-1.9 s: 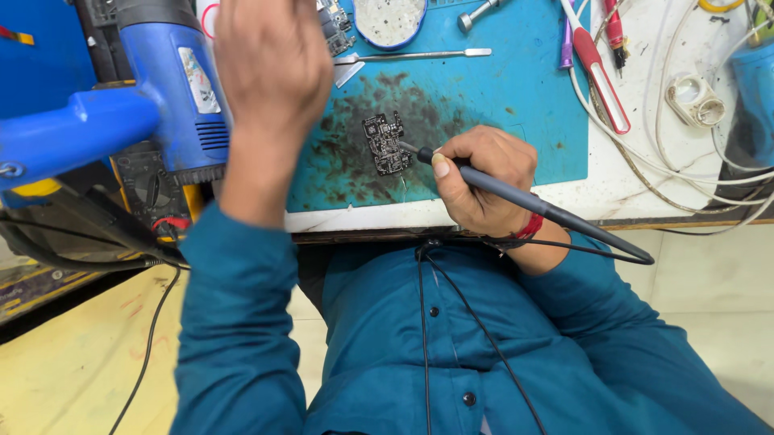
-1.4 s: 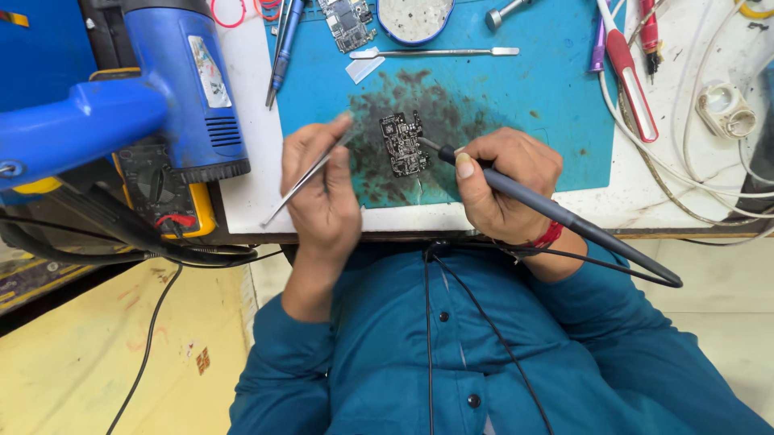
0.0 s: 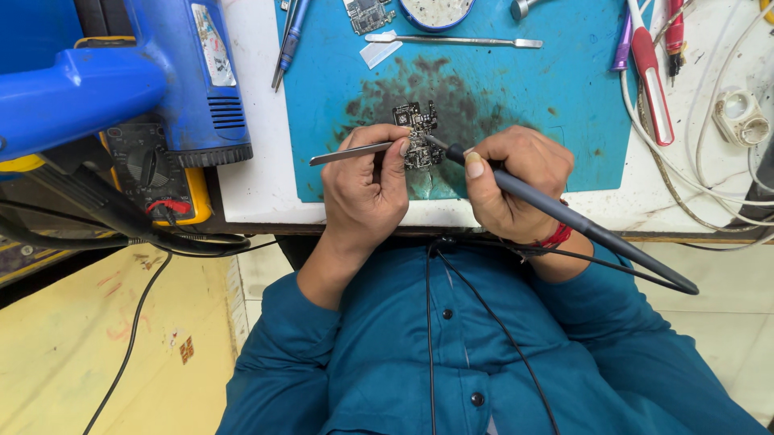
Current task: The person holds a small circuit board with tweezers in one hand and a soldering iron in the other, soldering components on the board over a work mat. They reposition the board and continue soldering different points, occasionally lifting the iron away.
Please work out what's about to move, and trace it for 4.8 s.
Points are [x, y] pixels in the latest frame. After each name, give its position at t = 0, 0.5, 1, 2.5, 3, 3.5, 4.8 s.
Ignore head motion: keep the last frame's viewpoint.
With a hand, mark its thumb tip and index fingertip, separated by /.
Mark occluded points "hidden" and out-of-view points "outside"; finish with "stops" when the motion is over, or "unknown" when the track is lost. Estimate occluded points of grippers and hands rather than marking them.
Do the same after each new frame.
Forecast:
grey soldering iron: [535, 197] [535, 197] [536, 197] [538, 201] [534, 203] [458, 170] [534, 192]
small black circuit board: [418, 135] [418, 135] [418, 135] [418, 135] [418, 135] [418, 139] [433, 148]
right hand: [469, 153]/[482, 161] [470, 153]/[483, 163] [470, 153]/[483, 163] [473, 155]/[486, 163] [472, 155]/[481, 157] [435, 156]/[440, 129] [485, 158]/[491, 156]

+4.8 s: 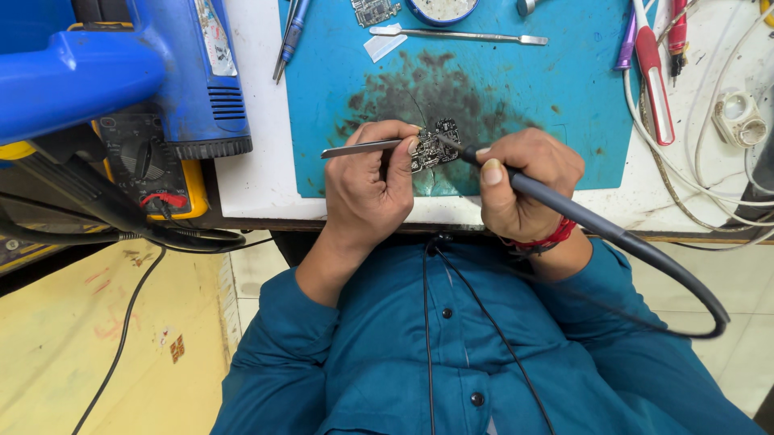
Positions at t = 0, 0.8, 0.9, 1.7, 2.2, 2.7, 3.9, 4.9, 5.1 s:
grey soldering iron: [536, 190] [529, 194] [529, 194] [528, 194] [528, 195] [528, 195] [480, 151] [530, 198] [529, 198]
right hand: [487, 156]/[493, 154] [473, 156]/[482, 160] [473, 156]/[482, 160] [471, 155]/[481, 160] [472, 155]/[482, 160] [471, 155]/[481, 160] [458, 144]/[459, 102] [469, 161]/[475, 156] [466, 160]/[474, 157]

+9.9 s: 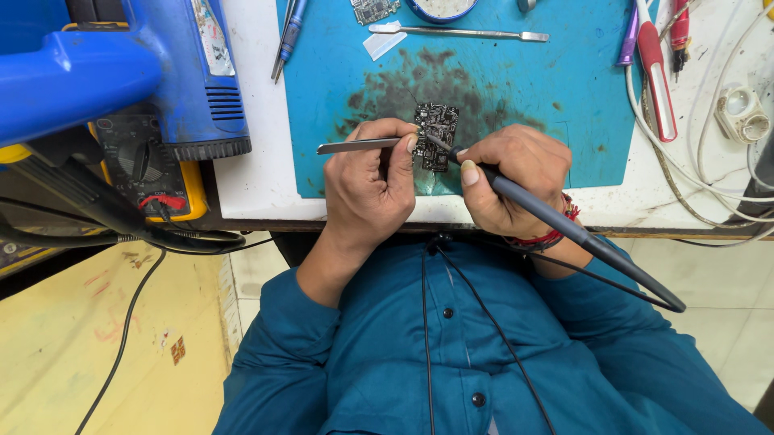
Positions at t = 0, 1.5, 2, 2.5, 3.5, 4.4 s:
grey soldering iron: [526, 199] [523, 200] [521, 200] [506, 188] [489, 165] [531, 188]
metal tweezers: [368, 144] [369, 144] [368, 144] [349, 143] [346, 5] [341, 147]
left hand: [411, 134]/[409, 133] [411, 135]/[409, 132] [411, 135]/[409, 132] [397, 132]/[394, 124] outside [390, 131]/[385, 122]
right hand: [464, 160]/[472, 159] [462, 162]/[469, 159] [462, 160]/[468, 157] [462, 144]/[468, 127] [447, 149]/[468, 114] [470, 153]/[480, 144]

